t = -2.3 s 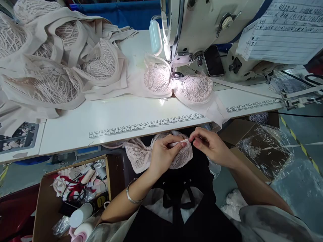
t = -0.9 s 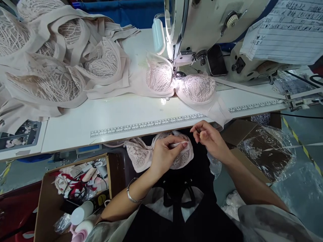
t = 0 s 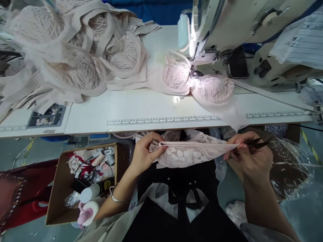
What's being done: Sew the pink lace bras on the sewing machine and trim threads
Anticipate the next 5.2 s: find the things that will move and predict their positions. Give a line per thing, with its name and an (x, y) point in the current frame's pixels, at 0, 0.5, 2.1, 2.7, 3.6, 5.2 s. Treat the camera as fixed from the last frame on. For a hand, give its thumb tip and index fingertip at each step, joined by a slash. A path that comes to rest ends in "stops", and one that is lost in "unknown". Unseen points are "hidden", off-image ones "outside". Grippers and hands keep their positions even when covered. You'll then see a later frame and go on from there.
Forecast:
pink lace bra: (188, 153) (178, 147) (176, 184) (160, 147) (157, 130) (157, 130)
black and orange thread snips: (258, 143) (225, 140) (231, 160) (220, 90) (208, 84) (204, 83)
left hand: (166, 144)/(163, 144) (162, 143)/(160, 142) (143, 178)/(137, 185) (180, 132)/(182, 132) (182, 86)/(188, 85) (193, 95)/(190, 84)
right hand: (236, 142)/(235, 145) (211, 137)/(212, 141) (207, 153)/(211, 164) (213, 88)/(209, 88) (206, 85)/(194, 80) (205, 82)/(197, 80)

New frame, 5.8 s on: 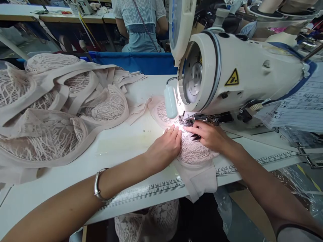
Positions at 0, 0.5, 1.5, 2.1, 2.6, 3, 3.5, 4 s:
pink lace bra: (183, 136) (181, 135) (175, 135) (171, 132) (171, 133) (168, 131) (165, 129) (164, 126)
black and orange thread snips: (196, 137) (197, 138) (200, 142) (199, 140) (200, 142) stops
left hand: (175, 142)/(181, 131) (171, 136)/(180, 129) (183, 140)/(182, 144) (177, 132)/(175, 136) (170, 134)/(178, 138) (170, 135)/(178, 135) (175, 138)/(178, 144) (174, 138)/(172, 133)

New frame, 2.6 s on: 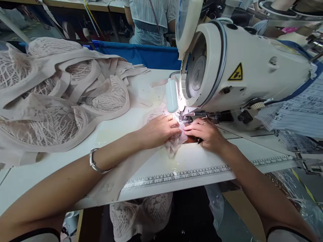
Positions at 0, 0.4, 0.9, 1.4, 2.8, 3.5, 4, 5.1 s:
pink lace bra: (170, 128) (167, 126) (164, 123) (163, 120) (155, 105) (156, 94) stops
pink lace bra: (83, 113) (83, 113) (83, 113) (83, 113) (83, 113) (59, 123) hidden (155, 218)
black and orange thread snips: (198, 140) (198, 139) (199, 139) (199, 140) (199, 136) (210, 152) outside (192, 157)
left hand: (169, 130)/(177, 134) (169, 130)/(177, 131) (174, 133)/(176, 140) (173, 134)/(171, 129) (168, 123)/(177, 125) (67, 140)/(74, 137) (105, 165)/(118, 146) (164, 177)/(168, 181)
right hand: (190, 132)/(183, 135) (195, 131)/(181, 132) (193, 132)/(190, 141) (189, 134)/(185, 137) (202, 131)/(188, 134) (210, 148)/(196, 150) outside (176, 156)/(178, 153)

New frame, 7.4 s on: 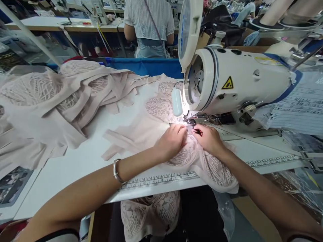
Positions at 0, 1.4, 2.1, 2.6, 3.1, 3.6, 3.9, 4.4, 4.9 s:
pink lace bra: (196, 156) (196, 162) (196, 161) (196, 160) (192, 153) (188, 156) (191, 152) (189, 146) (189, 142)
black and orange thread snips: (197, 132) (189, 139) (189, 138) (193, 135) (189, 132) (202, 154) (199, 142) (197, 138) (196, 136)
left hand: (185, 139)/(187, 133) (189, 149)/(185, 132) (188, 146)/(185, 130) (186, 145)/(188, 135) (176, 136)/(183, 138) unknown
right hand: (192, 131)/(193, 134) (193, 133)/(185, 128) (194, 134)/(184, 127) (194, 134)/(189, 131) (192, 130)/(185, 131) (196, 147)/(203, 153) (204, 143)/(190, 130) (199, 137)/(186, 130) (200, 134)/(186, 130)

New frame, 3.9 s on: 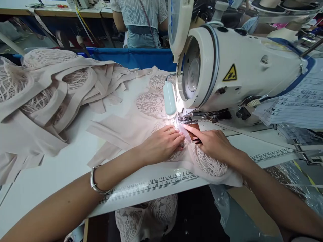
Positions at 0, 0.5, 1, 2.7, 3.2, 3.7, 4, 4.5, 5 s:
pink lace bra: (154, 95) (154, 95) (154, 95) (154, 95) (150, 92) (82, 73) (79, 78) (106, 147) (143, 241)
pink lace bra: (188, 152) (185, 145) (184, 142) (183, 136) (184, 133) stops
black and orange thread snips: (196, 141) (193, 136) (193, 134) hidden (214, 134) (153, 148) (142, 117) (150, 132) (179, 201)
left hand: (184, 145)/(182, 142) (185, 151)/(182, 138) (185, 150)/(183, 133) (182, 139)/(179, 130) (147, 99)/(141, 93) (13, 31)/(62, 30) (2, 27)/(63, 36) unknown
right hand: (201, 141)/(186, 127) (196, 135)/(182, 127) (197, 132)/(182, 128) unknown

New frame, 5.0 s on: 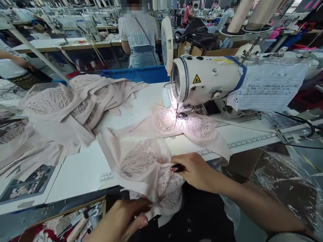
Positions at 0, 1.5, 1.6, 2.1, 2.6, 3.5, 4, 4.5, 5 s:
pink lace bra: (154, 175) outside outside outside (175, 238) (195, 202) (189, 206) (186, 200) (191, 212)
black and orange thread snips: (178, 167) (205, 177) (206, 178) (205, 181) (199, 206) (213, 185) (230, 198) (223, 184) (236, 182)
right hand: (171, 172)/(175, 176) (199, 188)/(209, 187) (201, 189)/(210, 187) (199, 194)/(209, 188) (195, 228)/(199, 223) (206, 185)/(199, 189) (216, 198)/(216, 203) (208, 180)/(211, 180) (218, 193)/(224, 196)

